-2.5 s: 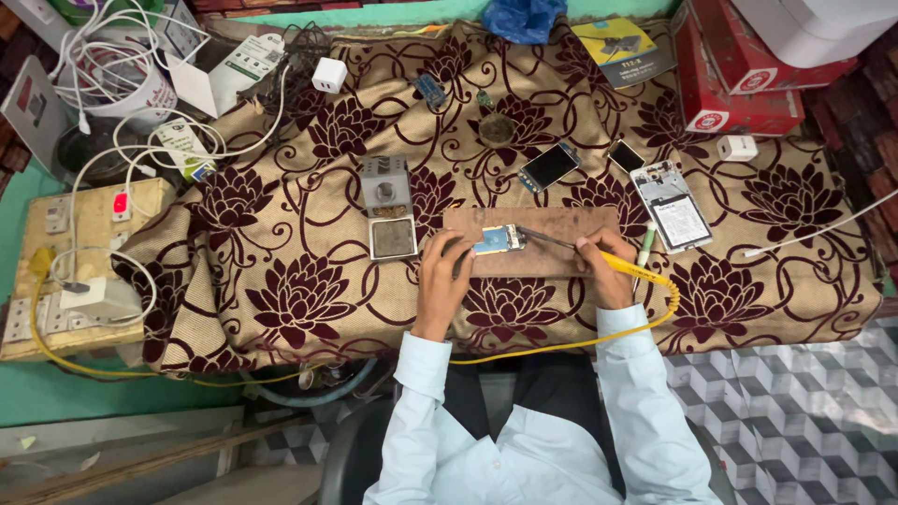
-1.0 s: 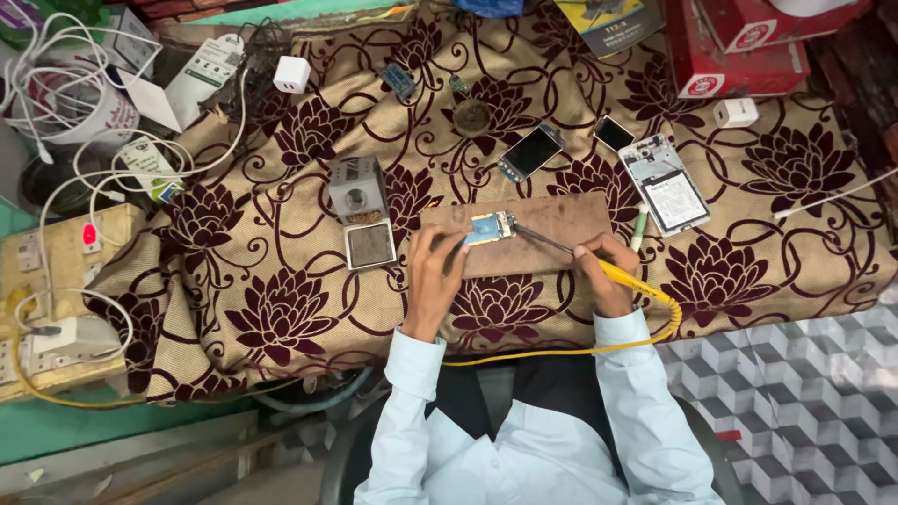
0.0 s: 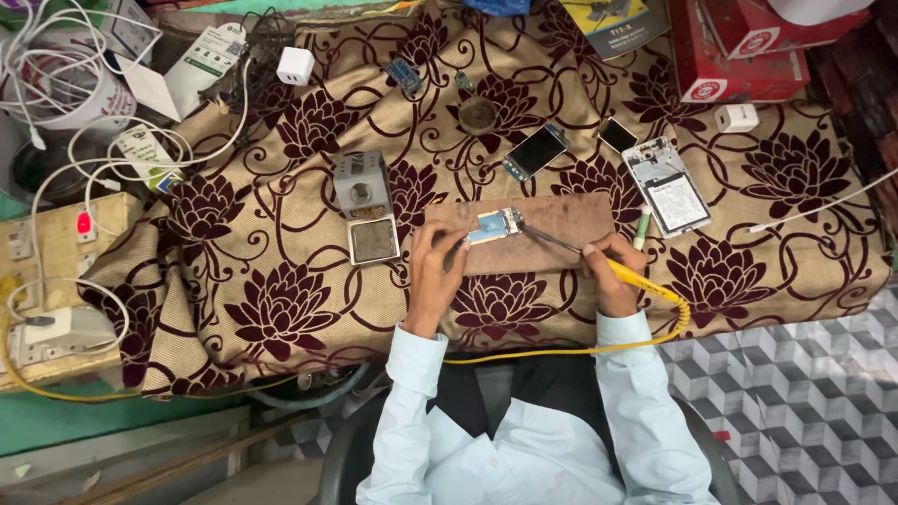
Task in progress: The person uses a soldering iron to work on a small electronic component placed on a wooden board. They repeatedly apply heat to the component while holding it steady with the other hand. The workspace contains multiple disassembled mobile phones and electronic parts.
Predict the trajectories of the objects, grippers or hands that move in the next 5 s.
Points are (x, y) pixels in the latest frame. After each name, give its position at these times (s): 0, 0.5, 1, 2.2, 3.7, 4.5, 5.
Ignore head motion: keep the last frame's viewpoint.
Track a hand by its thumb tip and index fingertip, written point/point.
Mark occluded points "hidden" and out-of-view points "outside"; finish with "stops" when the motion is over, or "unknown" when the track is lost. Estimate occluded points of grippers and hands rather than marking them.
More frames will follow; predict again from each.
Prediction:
yellow soldering iron: (603, 262) (604, 257) (599, 247) (593, 234) (443, 227) (434, 226) (445, 226)
small blue phone circuit board: (491, 226) (492, 225) (491, 227) (490, 225) (493, 218) (491, 218) (505, 212)
right hand: (588, 248)/(590, 261) (589, 243)/(590, 257) (582, 233)/(586, 248) (578, 219)/(582, 237) (416, 215)/(425, 220) (412, 220)/(419, 217) (424, 219)/(428, 220)

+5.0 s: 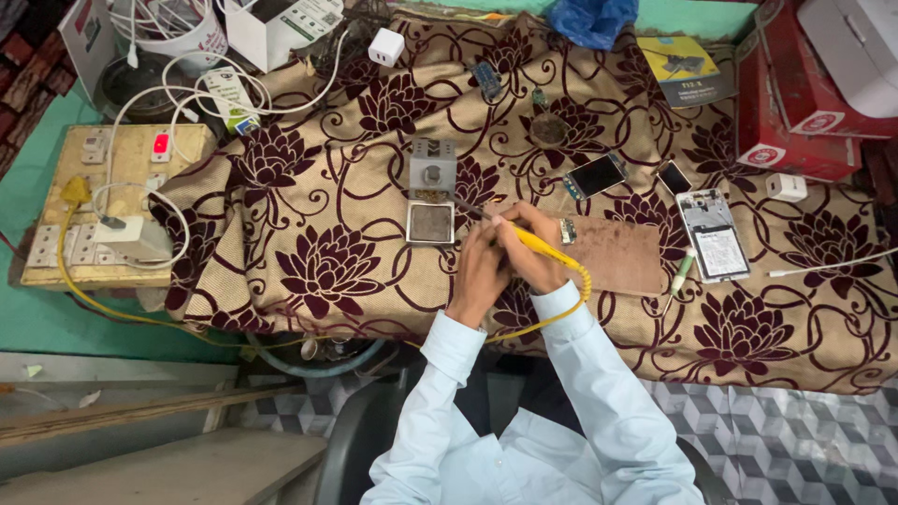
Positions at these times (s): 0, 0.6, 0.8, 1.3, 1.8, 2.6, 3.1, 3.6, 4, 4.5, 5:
yellow soldering iron: (514, 230) (492, 229) (512, 230) (638, 281) (647, 299) (643, 290) (667, 297) (662, 299) (660, 298) (657, 301) (647, 295)
small blue phone circuit board: (564, 231) (548, 235) (563, 233) (543, 240) (548, 240) (546, 241) (554, 269) (551, 275) (550, 277) (548, 247) (549, 245)
left hand: (511, 263)/(512, 235) (516, 257)/(510, 230) (514, 263)/(512, 237) (518, 254)/(517, 241) (521, 254)/(520, 242) (522, 255)/(517, 243) (518, 264)/(517, 247) (515, 276)/(525, 254) (522, 282)/(523, 257) (526, 253)/(525, 244) (534, 265)/(524, 242)
right hand: (496, 219)/(497, 221) (475, 222)/(483, 219) (496, 219)/(499, 222) (626, 262)/(623, 272) (634, 283)/(634, 294) (632, 274)/(630, 285) (661, 283)/(659, 292) (652, 282)/(650, 292) (650, 281)/(648, 291) (646, 285)/(644, 294) (633, 281)/(634, 293)

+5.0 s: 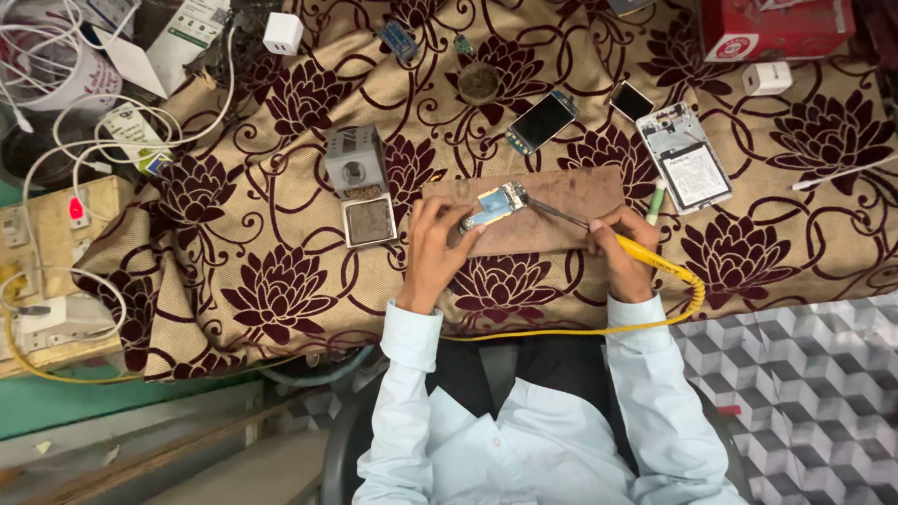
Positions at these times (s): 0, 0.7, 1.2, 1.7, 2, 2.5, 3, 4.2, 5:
yellow soldering iron: (612, 237) (610, 246) (614, 248) (615, 250) (612, 251) (608, 251) (609, 250) (614, 238) (605, 212)
right hand: (594, 224)/(598, 237) (594, 235)/(597, 244) (599, 236)/(602, 246) (600, 240)/(602, 248) (595, 240)/(597, 246) (593, 240)/(596, 246) (594, 238)/(596, 246) (597, 227)/(598, 238) (588, 202)/(593, 216)

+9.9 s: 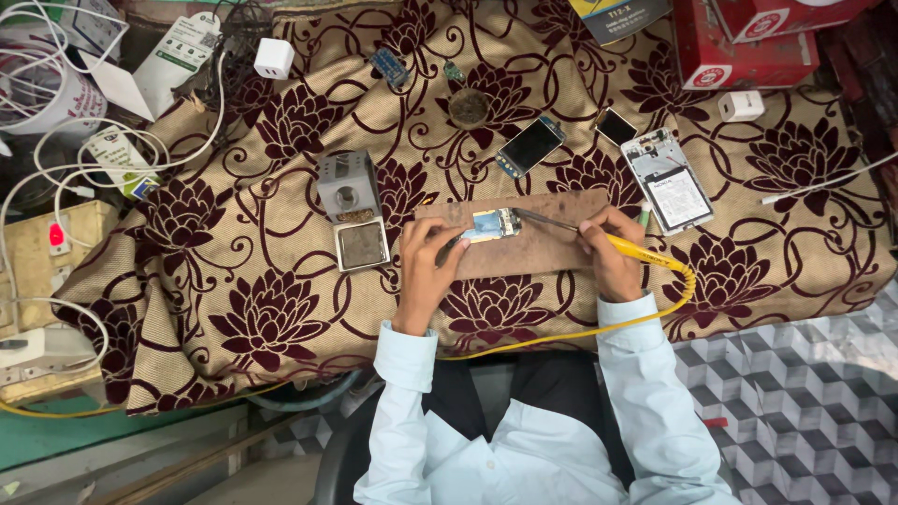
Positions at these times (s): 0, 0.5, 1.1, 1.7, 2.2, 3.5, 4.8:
right hand: (584, 226)/(588, 239) (589, 224)/(594, 238) (588, 226)/(593, 239) (591, 227)/(596, 239) (595, 231)/(598, 242) (597, 229)/(606, 235) (596, 231)/(608, 241)

